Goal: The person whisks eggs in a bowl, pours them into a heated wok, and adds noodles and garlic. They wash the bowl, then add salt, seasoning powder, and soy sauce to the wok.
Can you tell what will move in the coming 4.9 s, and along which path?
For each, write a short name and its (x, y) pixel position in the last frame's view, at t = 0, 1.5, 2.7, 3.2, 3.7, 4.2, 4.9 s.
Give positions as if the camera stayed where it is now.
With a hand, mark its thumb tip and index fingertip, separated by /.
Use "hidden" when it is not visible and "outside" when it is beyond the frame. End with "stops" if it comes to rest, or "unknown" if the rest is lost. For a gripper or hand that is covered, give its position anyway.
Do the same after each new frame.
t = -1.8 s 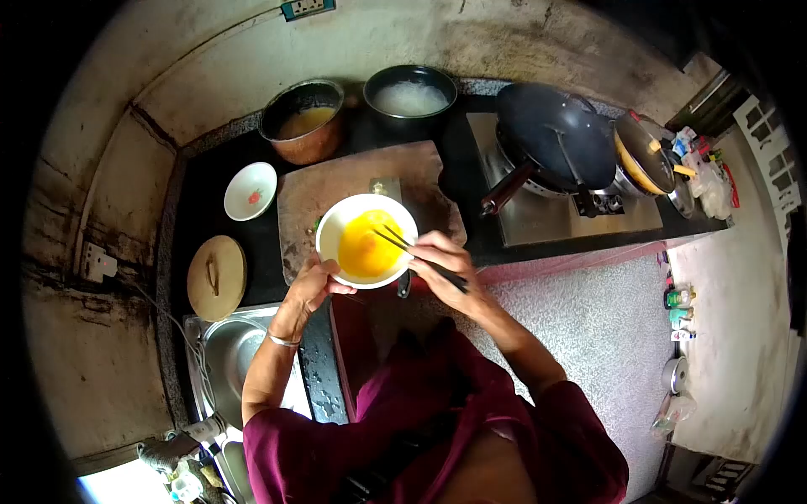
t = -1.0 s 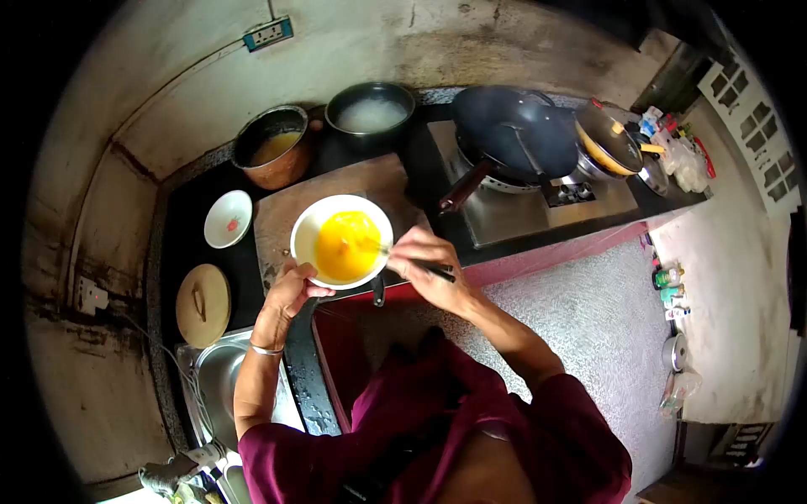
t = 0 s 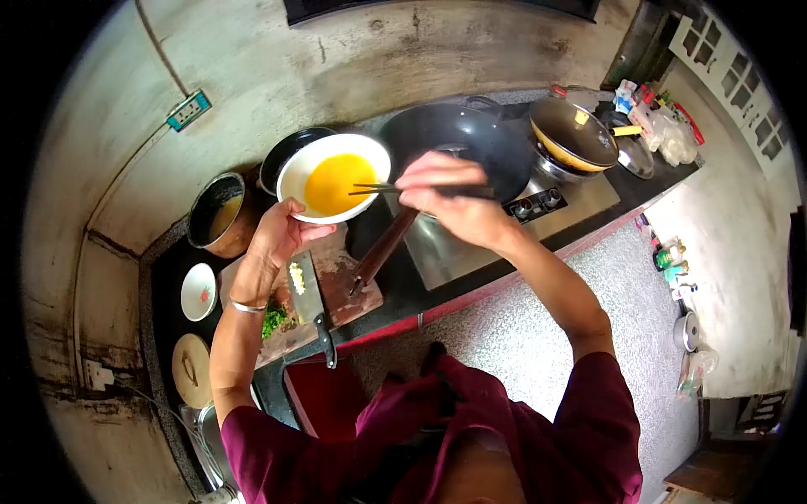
large white bowl with red flower: (333, 178) (391, 143) (411, 130) (445, 131) (462, 118) (419, 110) (369, 129)
pair of black chopsticks: (421, 189) (575, 155) (563, 148) (581, 160) (580, 168) (561, 190) (541, 201)
metal spatula with dark handle: (466, 191) (466, 191) (530, 147) (542, 159) (539, 164) (508, 180) (493, 175)
left hand: (299, 204)/(317, 201) (361, 154)/(372, 150) (394, 133)/(397, 126) (429, 122)/(422, 104) (427, 122)/(447, 95) (396, 117)/(390, 92) (348, 154)/(354, 138)
right hand: (408, 195)/(402, 185) (578, 143)/(567, 145) (541, 152)/(550, 138) (559, 162)/(569, 148) (557, 168)/(567, 154) (530, 189)/(539, 173) (510, 181)/(517, 166)

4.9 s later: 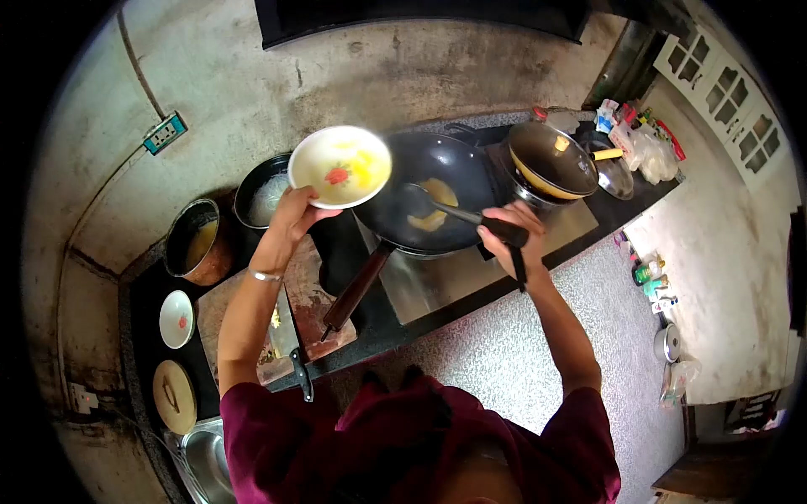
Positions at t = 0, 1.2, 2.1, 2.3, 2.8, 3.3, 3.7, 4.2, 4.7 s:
large white bowl with red flower: (340, 166) (296, 274) stops
pair of black chopsticks: (514, 249) (492, 239) (489, 220) (490, 220) (483, 216) (476, 231) (462, 250) (460, 295) (483, 278)
metal spatula with dark handle: (467, 215) (434, 203) (438, 187) (428, 203) (425, 190) (419, 186) (405, 202) (402, 234) (435, 223)
bunch of white noodles: (269, 199) (269, 199) (269, 199) (269, 199) (283, 196) (290, 202) (268, 187) (260, 159) (246, 142)
left hand: (319, 194)/(326, 175) (276, 286)/(275, 282) (270, 203)/(251, 185) (291, 215)/(266, 181) (295, 220)/(292, 216) (284, 198)/(288, 197) (262, 173)/(263, 161) (252, 147)/(252, 138) (239, 119)/(235, 113)
right hand: (483, 228)/(490, 214) (467, 217)/(474, 206) (471, 202)/(478, 195) (469, 218)/(479, 209) (466, 207)/(473, 199) (454, 205)/(464, 198) (438, 224)/(448, 214) (434, 261)/(429, 237) (455, 240)/(444, 223)

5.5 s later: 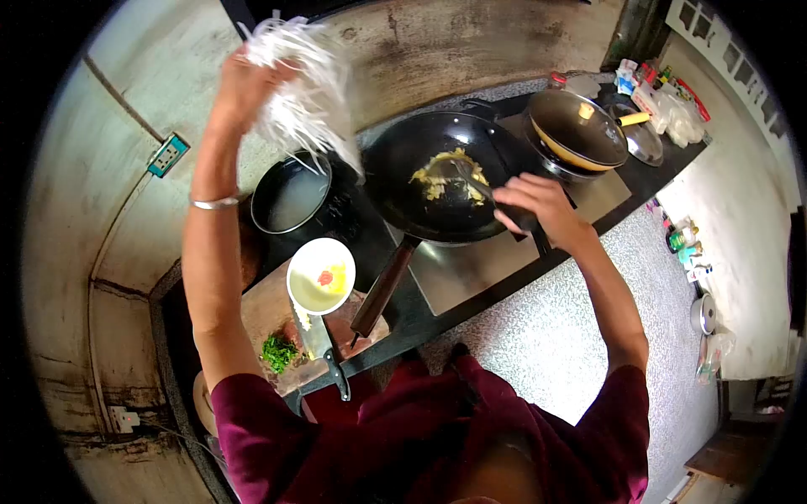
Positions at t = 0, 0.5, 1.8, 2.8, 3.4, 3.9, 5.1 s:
pair of black chopsticks: (530, 224) (592, 155) (499, 123) (522, 209) (509, 185) (509, 171) (554, 201)
metal spatula with dark handle: (482, 188) (542, 147) (449, 117) (457, 187) (459, 166) (464, 165) (498, 185)
bunch of white noodles: (303, 88) (442, 193) stops
bunch of white noodles: hidden hidden hidden hidden (296, 208) (281, 190) (255, 142)
left hand: (297, 65)/(303, 60) (424, 181)/(431, 143) (314, 218)/(292, 193) (320, 209)/(315, 187) (301, 202)/(306, 197) (278, 173)/(279, 169) (248, 105)/(245, 99)
right hand: (507, 211)/(505, 196) (570, 155)/(574, 143) (467, 110)/(475, 106) (496, 213)/(490, 193) (493, 194)/(487, 178) (493, 188)/(491, 171) (527, 207)/(534, 191)

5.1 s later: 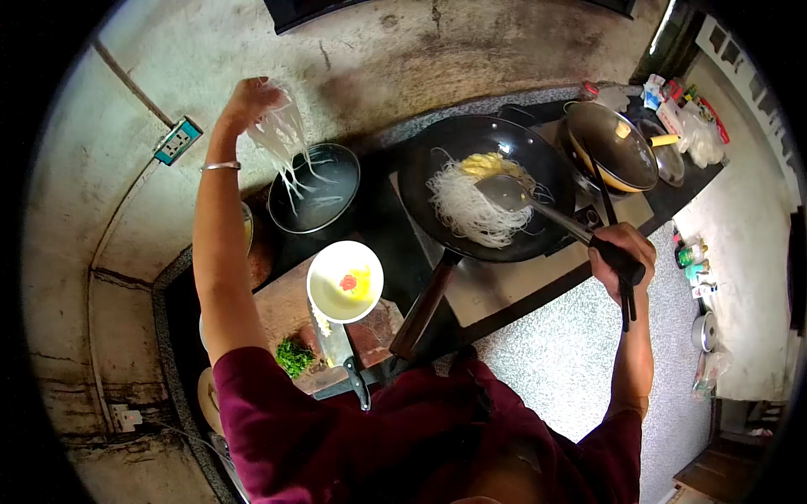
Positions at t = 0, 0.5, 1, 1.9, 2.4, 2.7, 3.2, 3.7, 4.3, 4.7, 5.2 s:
pair of black chopsticks: (618, 246) (637, 240) (633, 238) (626, 236) (605, 205) (603, 201) (603, 201) (610, 211) (633, 244) (636, 242) (671, 216)
metal spatula with dark handle: (565, 220) (586, 225) (579, 221) (568, 214) (551, 199) (550, 195) (547, 192) (559, 203) (580, 222) (589, 225) (625, 203)
bunch of white noodles: (282, 131) (270, 62) hidden hidden hidden hidden hidden hidden hidden hidden hidden
small bunch of white noodles: hidden hidden hidden hidden hidden hidden (324, 187) (298, 174) (266, 157) (259, 128) (463, 84)
left hand: (278, 89)/(274, 81) (268, 11)/(264, 9) unknown
right hand: (590, 246)/(601, 233) (610, 246)/(621, 234) unknown

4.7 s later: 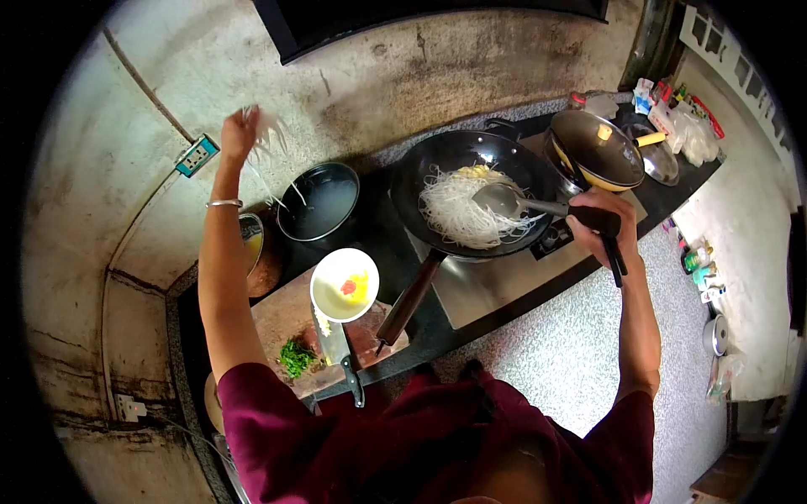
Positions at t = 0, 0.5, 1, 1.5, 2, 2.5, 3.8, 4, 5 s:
pair of black chopsticks: (598, 217) (632, 189) (628, 159) (592, 134) (552, 163) (559, 198) (541, 241) (536, 254) (530, 285)
metal spatula with dark handle: (549, 207) (576, 183) (576, 154) (552, 140) (503, 161) (517, 184) (501, 192) (485, 213) (488, 236)
small bunch of white noodles: (269, 145) (427, 98) hidden hidden hidden hidden hidden hidden hidden
left hand: (258, 107)/(255, 116) (415, 61)/(409, 73) (438, 189)/(444, 172) (396, 276)/(402, 281) (404, 314)/(418, 310) (368, 305)/(406, 307) (394, 327)/(406, 315) (390, 322)/(405, 315) (359, 335)/(389, 331)
right hand: (571, 221)/(576, 205) (608, 190)/(612, 178) (606, 146)/(610, 144) (565, 123)/(580, 130) (523, 156)/(528, 149) (540, 192)/(537, 181) (516, 223)/(510, 209) (508, 245)/(497, 232) (523, 279)/(503, 257)

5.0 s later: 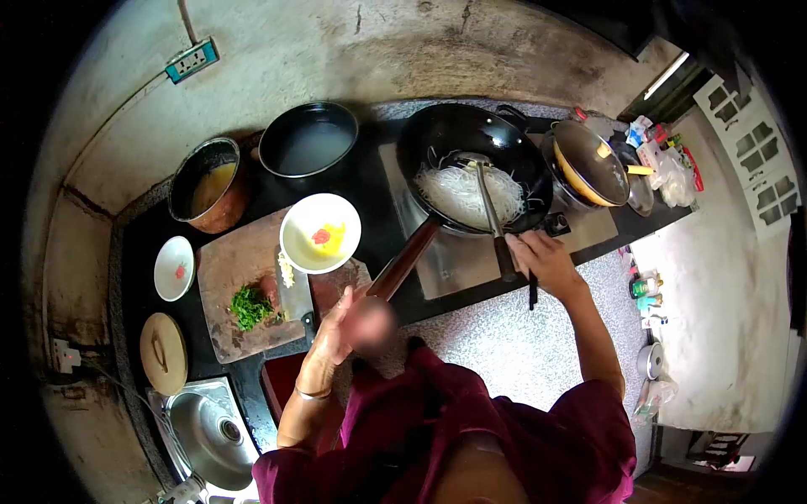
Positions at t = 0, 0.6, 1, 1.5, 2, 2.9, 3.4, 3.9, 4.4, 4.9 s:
pair of black chopsticks: (532, 267) (534, 145) (511, 147) (536, 152) (530, 179) (493, 186) (482, 164) (489, 159) (521, 152) (556, 146)
cleaver with black handle: (298, 300) (298, 300) (298, 300) (296, 301) (287, 301) (374, 143) (423, 142) (419, 144) (415, 146) (246, 239)
chopped garlic: (286, 268) (286, 268) (286, 268) (286, 268) (278, 275) (392, 121) (436, 135) (462, 152) stops
left hand: (346, 289)/(373, 290) (333, 289)/(358, 282) (333, 303)/(350, 291) (323, 344)/(303, 342) (312, 347)/(311, 353) (356, 200)/(345, 204) (416, 163)/(401, 163) (414, 166)/(396, 166) (406, 179)/(391, 186) (258, 305)/(255, 320)
right hand: (524, 261)/(513, 234) (536, 141)/(525, 134) (510, 142)/(498, 143) (518, 135)/(503, 136) (516, 154)/(490, 158) (493, 217)/(497, 196) (487, 190)/(484, 172) (495, 177)/(495, 172) (509, 161)/(506, 160) (571, 147)/(560, 139)

